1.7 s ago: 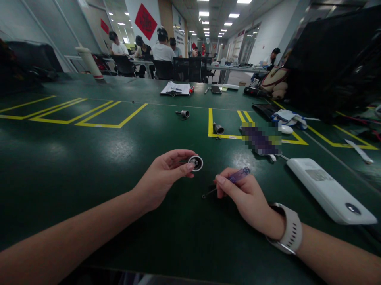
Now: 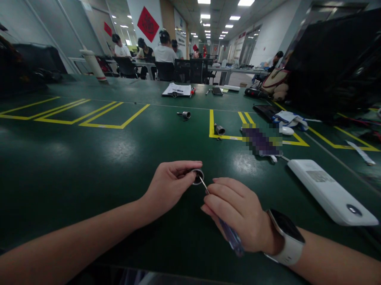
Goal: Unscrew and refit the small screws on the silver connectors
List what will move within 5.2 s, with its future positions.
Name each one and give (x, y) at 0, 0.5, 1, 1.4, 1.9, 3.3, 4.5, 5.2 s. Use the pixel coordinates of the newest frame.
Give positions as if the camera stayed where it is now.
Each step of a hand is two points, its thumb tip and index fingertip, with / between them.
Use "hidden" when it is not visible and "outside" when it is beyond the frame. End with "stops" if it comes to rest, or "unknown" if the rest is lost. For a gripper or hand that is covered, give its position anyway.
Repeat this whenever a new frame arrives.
purple-handled screwdriver: (225, 226) (223, 224) (227, 222) (226, 223) (224, 224) (229, 220) (230, 219) (236, 226)
right hand: (206, 209)/(205, 210) (205, 207)/(205, 208) (208, 210)/(205, 208) (208, 210)/(205, 210) (207, 207)/(205, 209) (211, 208)/(204, 206) (212, 207)/(205, 205) (215, 213)/(208, 214)

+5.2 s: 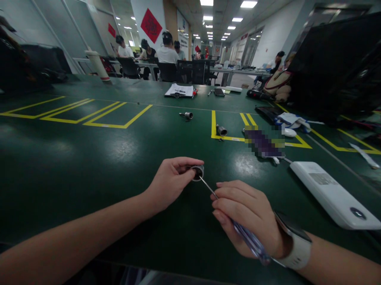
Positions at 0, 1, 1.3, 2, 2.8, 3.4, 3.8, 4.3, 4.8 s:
silver connector: (197, 173) (189, 146) (191, 147) (190, 145) (191, 149) (190, 147) (192, 149) (191, 148) (190, 147)
purple-handled screwdriver: (238, 226) (218, 156) (217, 157) (218, 156) (210, 155) (205, 151) stops
left hand: (200, 171)/(206, 164) (197, 150)/(194, 147) (197, 149)/(193, 148) (196, 147)/(193, 148) (197, 148)/(194, 151) (197, 147)/(193, 149) (197, 151)/(195, 152) (198, 149)/(194, 151) (201, 150)/(195, 150)
right hand: (217, 213)/(211, 214) (206, 154)/(202, 154) (204, 154)/(200, 155) (208, 152)/(203, 153) (209, 153)/(204, 155) (213, 150)/(209, 152) (210, 152)/(208, 154) (211, 151)/(208, 154) (213, 149)/(209, 151)

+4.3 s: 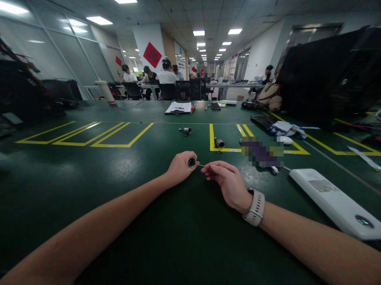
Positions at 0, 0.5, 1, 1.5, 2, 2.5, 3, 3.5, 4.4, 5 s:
purple-handled screwdriver: (204, 165) (202, 165) (203, 166) (203, 167) (203, 166) (203, 167) (203, 167) (205, 167) (212, 172) (214, 171)
right hand: (210, 165)/(207, 168) (211, 163)/(207, 165) (211, 164)/(207, 167) (209, 165)/(207, 168) (211, 164)/(207, 168) (212, 165)/(209, 167) (213, 164)/(209, 167) (215, 165)/(211, 169) (202, 171)/(196, 170) (203, 171)/(197, 171)

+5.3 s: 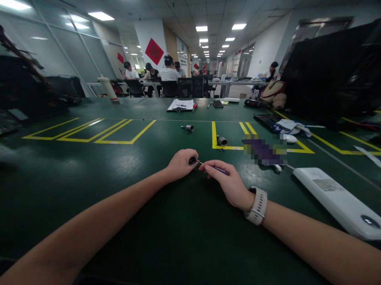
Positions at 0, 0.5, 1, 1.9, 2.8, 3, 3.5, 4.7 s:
purple-handled screwdriver: (215, 168) (215, 171) (206, 164) (217, 167) (218, 167) (206, 164) (204, 164) (216, 168)
right hand: (205, 167)/(199, 168) (204, 169)/(199, 171) (209, 163)/(204, 167) (208, 166)/(202, 163) (208, 166)/(202, 165) (211, 161)/(207, 162) (211, 162)/(208, 163) (206, 166)/(199, 163)

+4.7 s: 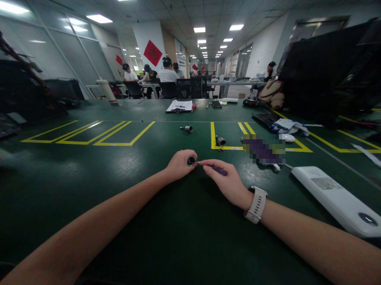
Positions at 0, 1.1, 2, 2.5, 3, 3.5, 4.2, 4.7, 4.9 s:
silver connector: (191, 161) (193, 164) (193, 162) (186, 154) (176, 148) (180, 148) (196, 169) (200, 177) (202, 181)
purple-handled screwdriver: (214, 169) (207, 164) (207, 166) (230, 157) (196, 173) (220, 216) (240, 188) (243, 219) (251, 230)
tiny metal washer: hidden hidden hidden hidden hidden hidden (209, 206) (210, 195) (211, 190)
left hand: (197, 163)/(194, 163) (193, 164)/(194, 165) (192, 163)/(194, 164) (195, 155)/(189, 155) (189, 144)/(179, 147) (196, 147)/(186, 149) (199, 173)/(200, 161) (203, 183)/(206, 169) (205, 187)/(207, 171)
right hand: (205, 167)/(198, 164) (208, 162)/(206, 162) (213, 162)/(211, 164) (221, 152)/(218, 151) (191, 178)/(186, 175) (216, 228)/(200, 221) (223, 180)/(226, 197) (222, 206)/(227, 223) (226, 212)/(223, 221)

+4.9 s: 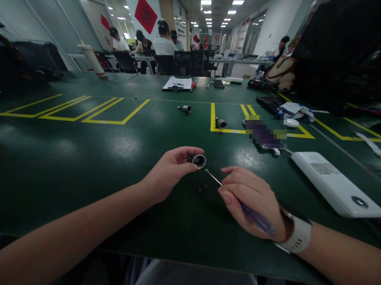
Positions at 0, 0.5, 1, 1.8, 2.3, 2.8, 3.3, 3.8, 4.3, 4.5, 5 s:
silver connector: (198, 162) (201, 169) (199, 169) (195, 161) (199, 152) (199, 151) (199, 154) (202, 160) (200, 159) (201, 162) (203, 165)
purple-handled screwdriver: (247, 210) (236, 210) (232, 220) (245, 178) (238, 174) (240, 176) (232, 211) (247, 207) (240, 176) (237, 178) (235, 179)
tiny metal washer: (205, 187) (205, 187) (205, 187) (205, 187) (205, 187) (205, 187) (205, 182) (205, 179) stops
left hand: (201, 168)/(204, 152) (205, 172)/(209, 161) (204, 169)/(209, 160) (201, 162)/(203, 153) (200, 154)/(198, 146) (202, 157)/(198, 143) (203, 158)/(198, 147) (203, 166)/(203, 151) (204, 164)/(201, 151) (205, 168)/(202, 153) (206, 170)/(204, 156)
right hand: (222, 193)/(218, 201) (213, 195)/(211, 198) (210, 200)/(210, 203) (227, 169)/(218, 171) (219, 166)/(217, 179) (221, 166)/(220, 183) (211, 194)/(214, 207) (222, 189)/(215, 198) (221, 165)/(218, 182) (217, 167)/(216, 183) (215, 169)/(213, 184)

